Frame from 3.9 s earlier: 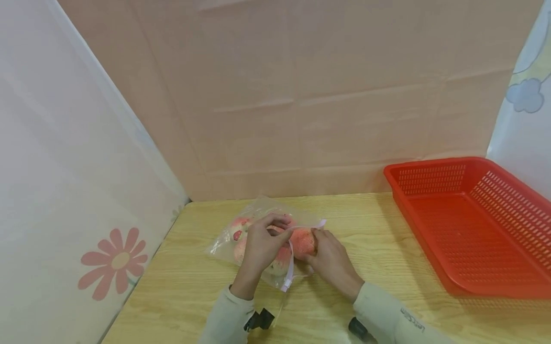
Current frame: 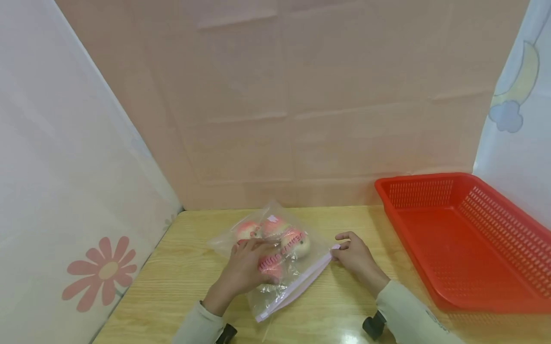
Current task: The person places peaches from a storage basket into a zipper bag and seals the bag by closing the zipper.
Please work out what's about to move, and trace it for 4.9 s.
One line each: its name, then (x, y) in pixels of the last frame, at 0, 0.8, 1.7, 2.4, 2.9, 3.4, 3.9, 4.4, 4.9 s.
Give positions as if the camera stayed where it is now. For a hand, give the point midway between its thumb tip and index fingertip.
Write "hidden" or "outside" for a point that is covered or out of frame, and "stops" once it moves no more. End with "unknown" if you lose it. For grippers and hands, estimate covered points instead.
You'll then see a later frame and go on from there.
clear zipper bag with pink zip: (275, 256) (290, 253) (304, 244) (313, 240) (311, 241) (312, 239) (312, 234) (312, 227) (311, 224)
pink and yellow peach: (295, 244) (307, 247) (322, 246) (330, 245) (329, 244) (329, 245) (326, 242) (327, 238) (326, 236)
left hand: (282, 266) (281, 262) (291, 251) (297, 245) (273, 257) (273, 271) (271, 257) (267, 251) (268, 248)
right hand: (339, 249) (352, 263) (362, 274) (363, 278) (372, 277) (365, 278) (367, 263) (371, 254) (370, 248)

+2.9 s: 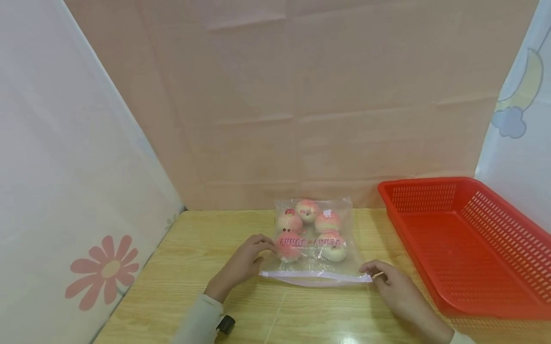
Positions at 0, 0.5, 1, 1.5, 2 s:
clear zipper bag with pink zip: (314, 243) (315, 240) (315, 235) (315, 228) (314, 226)
left hand: (276, 259) (276, 272) (274, 258) (270, 252) (271, 249)
right hand: (375, 280) (368, 281) (370, 266) (374, 257) (373, 250)

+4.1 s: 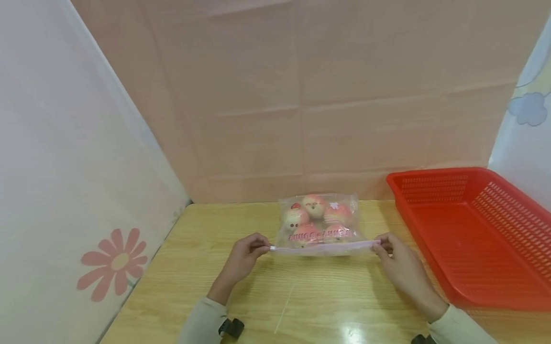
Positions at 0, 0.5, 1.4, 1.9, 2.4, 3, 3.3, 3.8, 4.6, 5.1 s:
right hand: (380, 247) (310, 255) (273, 253) (275, 255) (280, 255) (280, 257) (282, 257) (282, 259) (285, 260) (287, 260)

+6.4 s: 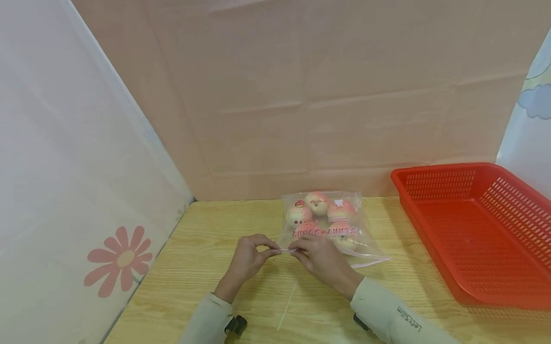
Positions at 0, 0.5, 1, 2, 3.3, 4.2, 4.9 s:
right hand: (295, 256) (298, 256) (302, 256) (308, 259) (316, 257) (320, 255) (322, 256)

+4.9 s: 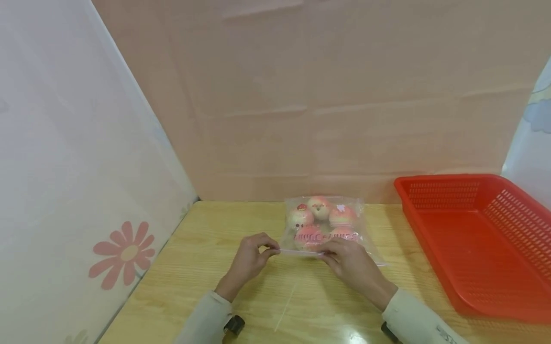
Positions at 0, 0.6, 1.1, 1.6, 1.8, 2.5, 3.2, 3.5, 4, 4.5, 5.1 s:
right hand: (322, 259) (327, 259) (330, 260) (330, 259) (330, 260) (333, 261) (337, 261) (338, 260) (341, 262) (344, 262) (347, 263)

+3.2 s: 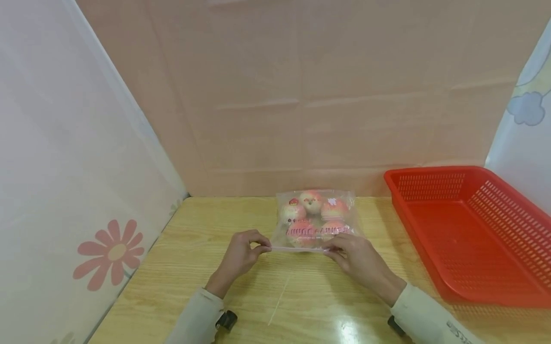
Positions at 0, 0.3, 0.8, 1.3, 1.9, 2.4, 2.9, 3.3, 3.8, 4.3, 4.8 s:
right hand: (329, 255) (330, 254) (332, 256) (335, 256) (339, 256) (339, 256) (339, 256) (340, 257) (342, 256) stops

